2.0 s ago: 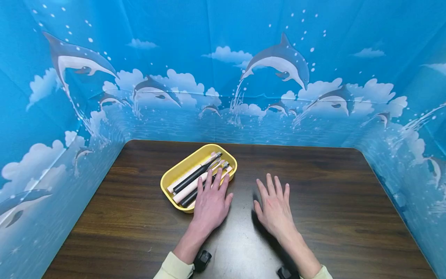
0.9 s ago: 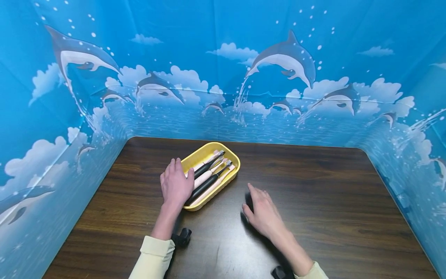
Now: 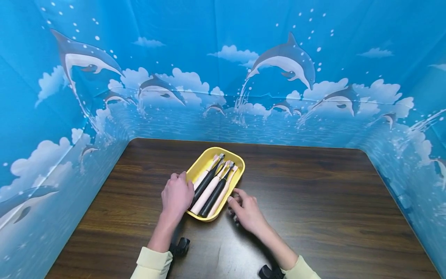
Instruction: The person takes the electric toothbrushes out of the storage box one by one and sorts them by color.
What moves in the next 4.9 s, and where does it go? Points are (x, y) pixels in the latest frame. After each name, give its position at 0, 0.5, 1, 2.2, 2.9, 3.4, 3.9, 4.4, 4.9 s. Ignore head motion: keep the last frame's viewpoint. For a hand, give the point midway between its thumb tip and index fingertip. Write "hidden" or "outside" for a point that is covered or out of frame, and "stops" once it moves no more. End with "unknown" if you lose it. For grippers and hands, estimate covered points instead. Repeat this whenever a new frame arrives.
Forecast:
yellow storage box: (214, 184) (222, 191) (232, 199) (241, 206) stops
pink electric toothbrush: (210, 189) (224, 196) (237, 203) (245, 209) (244, 209) (251, 205) (249, 205) (264, 190) (294, 175)
black electric toothbrush: (217, 191) (231, 196) (244, 202) (253, 213) (251, 203) stops
pale pink electric toothbrush: (223, 193) (236, 196) (249, 202) hidden hidden hidden hidden (256, 202) (256, 202)
left hand: (182, 177) (190, 193) (200, 207) (217, 207) stops
right hand: (226, 194) (238, 197) (252, 202) (247, 187) (234, 183) (239, 191) (240, 206) (254, 191) (283, 174)

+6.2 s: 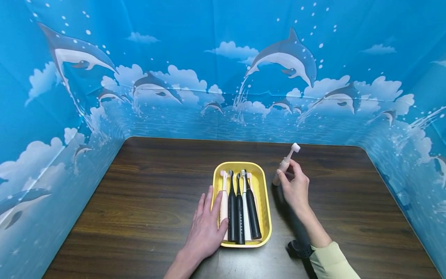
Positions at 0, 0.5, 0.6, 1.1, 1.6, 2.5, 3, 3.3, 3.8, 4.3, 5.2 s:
black electric toothbrush: (252, 205) (252, 205) (252, 205) (252, 205) (252, 205) (252, 205) (248, 197) (246, 204) (242, 207) (245, 205) (280, 190)
right hand: (276, 166) (271, 165) (270, 165) (276, 164) (281, 170) (237, 189) (238, 189) (237, 189) (230, 199) (237, 202) (271, 189)

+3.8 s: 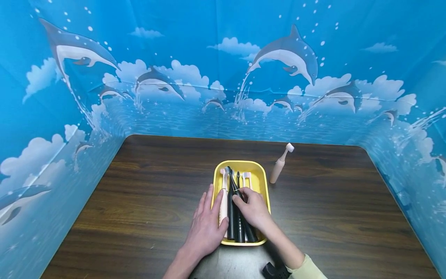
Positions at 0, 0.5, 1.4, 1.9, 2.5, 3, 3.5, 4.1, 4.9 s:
black electric toothbrush: (242, 204) (245, 202) (279, 188) (295, 187) (299, 193) (295, 196) (291, 194) (289, 195) (288, 199)
right hand: (229, 196) (236, 199) (270, 186) (286, 185) (290, 190) (288, 192) (284, 192) (282, 192) (281, 197)

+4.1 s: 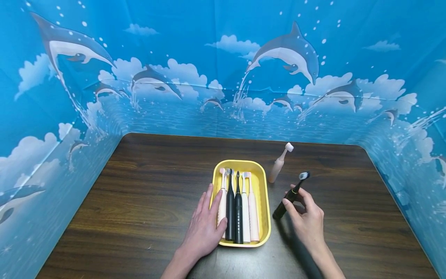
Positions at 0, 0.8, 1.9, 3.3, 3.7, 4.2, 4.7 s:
right hand: (283, 194) (282, 199) (281, 200) (251, 202) (236, 194) (234, 189) (228, 190)

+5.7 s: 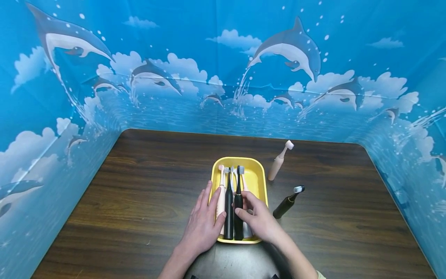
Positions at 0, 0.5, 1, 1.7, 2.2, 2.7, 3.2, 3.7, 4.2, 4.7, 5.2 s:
black electric toothbrush: (238, 202) (245, 206) (260, 208) (309, 214) (340, 214) (324, 209) (308, 201) (301, 198) stops
right hand: (230, 203) (235, 207) (247, 209) (292, 213) (322, 211) (311, 207) (299, 200) (290, 199) (290, 196) (293, 199) (334, 198)

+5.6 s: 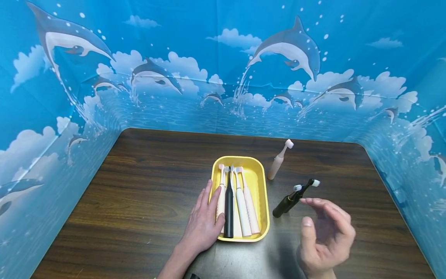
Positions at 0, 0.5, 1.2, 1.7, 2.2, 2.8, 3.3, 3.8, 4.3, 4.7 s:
pale pink electric toothbrush: (249, 200) (249, 200) (247, 199) (243, 200) (242, 199) (246, 202) (255, 192) (268, 171) (267, 168) (289, 155)
right hand: (309, 210) (235, 191) (240, 184) (233, 190) (231, 199) (236, 201) (244, 194) (255, 171) (255, 166) (275, 155)

